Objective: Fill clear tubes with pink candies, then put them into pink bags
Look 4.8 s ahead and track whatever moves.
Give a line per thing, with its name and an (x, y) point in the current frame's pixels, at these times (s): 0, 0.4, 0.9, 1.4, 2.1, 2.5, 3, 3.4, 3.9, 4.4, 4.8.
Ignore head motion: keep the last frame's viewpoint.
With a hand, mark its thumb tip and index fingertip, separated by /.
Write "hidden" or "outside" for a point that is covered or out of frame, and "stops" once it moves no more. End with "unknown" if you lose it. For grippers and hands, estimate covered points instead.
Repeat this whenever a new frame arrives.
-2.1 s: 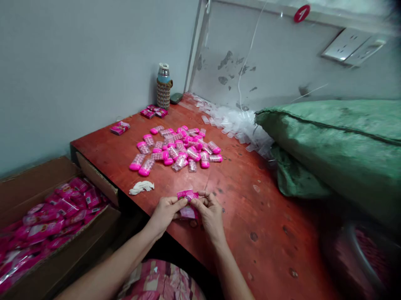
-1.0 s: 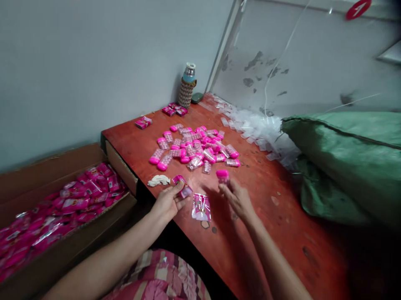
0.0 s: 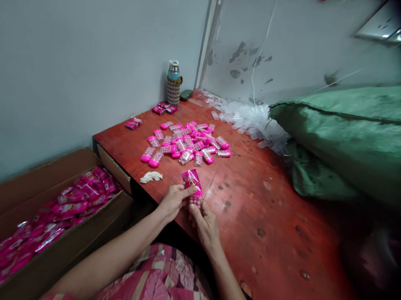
pink printed bag: (191, 182) (193, 183) (191, 182) (193, 188) (190, 192) (181, 193) hidden hidden hidden hidden hidden
pink printed bag: (195, 196) (195, 196) (195, 196) (195, 196) (195, 196) (195, 196) (195, 196) (199, 199) (189, 194) (174, 185) (177, 179)
clear candy tube with pink cap: (195, 197) (195, 197) (195, 195) (194, 195) (189, 196) (182, 196) hidden hidden hidden hidden hidden
clear candy tube with pink cap: (207, 157) (207, 157) (207, 157) (207, 157) (207, 157) (207, 157) (207, 157) (207, 157) (207, 157) (205, 161) (196, 192)
left hand: (197, 188)/(195, 192) (198, 190)/(198, 191) (197, 189)/(198, 193) (196, 196)/(197, 200) (192, 199)/(192, 210) (183, 199)/(186, 207) (194, 202)/(195, 189) (193, 200)/(199, 192) (188, 189)/(189, 194) (173, 180)/(173, 183) (174, 175)/(175, 177)
right hand: (193, 205)/(192, 206) (192, 204)/(192, 210) (196, 201)/(194, 207) (194, 204)/(193, 213) (192, 207)/(188, 214) (190, 205)/(194, 205) (208, 204)/(204, 208) (205, 199)/(209, 191) (206, 174)/(203, 175) (212, 160)/(209, 158) (198, 198)/(198, 201)

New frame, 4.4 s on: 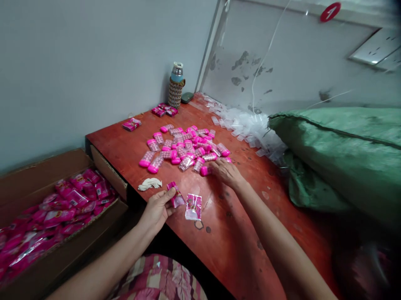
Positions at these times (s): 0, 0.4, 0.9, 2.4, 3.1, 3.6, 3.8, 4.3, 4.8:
pink printed bag: (175, 195) (179, 191) (194, 199) (213, 201) (113, 187) hidden hidden hidden hidden
clear candy tube with pink cap: (207, 168) (200, 204) (196, 209) (205, 203) (109, 183) hidden hidden hidden hidden
left hand: (176, 189)/(175, 192) (176, 184)/(176, 186) (188, 189)/(188, 192) (207, 204)/(206, 211) (107, 196)/(132, 185) (196, 208)/(200, 202) (196, 208)/(200, 204) (198, 211)/(202, 199) (189, 197)/(192, 202)
right hand: (214, 168)/(210, 166) (202, 211)/(201, 213) (196, 219)/(195, 219) (202, 211)/(201, 214) (205, 210)/(203, 210) (214, 214)/(210, 218) (211, 212)/(208, 215) (208, 206)/(210, 199) (196, 198)/(199, 191)

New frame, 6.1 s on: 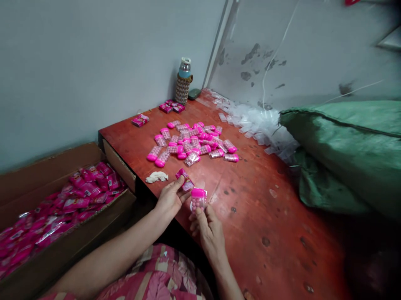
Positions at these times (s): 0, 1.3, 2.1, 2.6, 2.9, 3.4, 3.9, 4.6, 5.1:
pink printed bag: (185, 180) (205, 199) (202, 195) (203, 186) (204, 189) (211, 189) (211, 192) (214, 197) (213, 202)
clear candy tube with pink cap: (198, 200) (223, 192) (220, 199) (212, 208) (214, 207) (212, 207) (211, 207) stops
left hand: (183, 178)/(183, 180) (203, 205)/(204, 204) (201, 192)/(198, 195) (201, 189)/(200, 190) (203, 191)/(203, 193) (208, 192)/(208, 197) (215, 203)/(212, 209) (217, 209)/(215, 216) (217, 215)/(216, 224)
right hand: (197, 208)/(193, 212) (223, 197)/(219, 198) (223, 202)/(216, 202) (215, 216)/(207, 219) (215, 213)/(208, 216) (213, 214)/(206, 215) (213, 216)/(206, 218) (214, 214)/(208, 219) (217, 216)/(216, 214)

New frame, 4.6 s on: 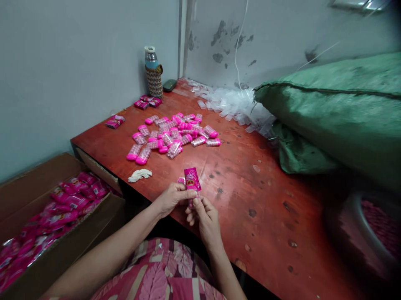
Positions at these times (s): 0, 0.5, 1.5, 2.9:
pink printed bag: (181, 182) (181, 182) (181, 182) (182, 210)
left hand: (197, 193)/(196, 200) (197, 198)/(198, 207) (153, 180)/(154, 168) (189, 201)/(191, 194)
right hand: (197, 198)/(192, 204) (199, 200)/(200, 198) (194, 197)/(193, 200) (189, 195)/(193, 187)

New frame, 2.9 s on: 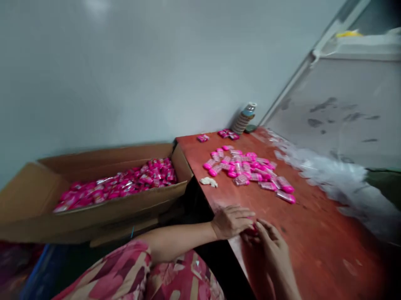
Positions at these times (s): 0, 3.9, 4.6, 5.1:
pink printed bag: (252, 228) (246, 205) (246, 210) (247, 209)
long cardboard box of pink bags: (103, 192) hidden (119, 198) (122, 194)
right hand: (255, 222)/(256, 220) (250, 204)/(252, 203) (252, 207)/(254, 205) unknown

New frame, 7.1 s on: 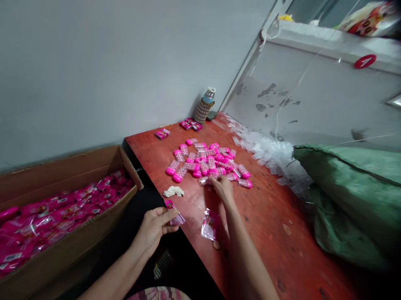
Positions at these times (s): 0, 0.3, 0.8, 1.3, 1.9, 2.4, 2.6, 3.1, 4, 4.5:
pink printed bag: (174, 212) (175, 197) (188, 199) (197, 199) (199, 203) (120, 186) hidden hidden hidden hidden
clear candy tube with pink cap: (209, 178) (206, 203) (195, 215) (199, 213) (198, 210) (118, 185) hidden hidden hidden hidden
left hand: (177, 209)/(176, 213) (175, 196)/(175, 196) (191, 200)/(189, 204) (203, 208)/(198, 214) (204, 211)/(200, 221) (142, 194)/(153, 187) (175, 195)/(174, 184) (178, 193)/(179, 191) (212, 224)/(213, 217) (209, 221)/(210, 208)
right hand: (211, 174)/(214, 178) (206, 205)/(204, 206) (196, 220)/(195, 220) (199, 223)/(198, 222) (206, 221)/(204, 215) (216, 216)/(212, 218) (217, 221)/(215, 221) (218, 224)/(215, 226) (223, 232)/(222, 220) (219, 214)/(219, 208)

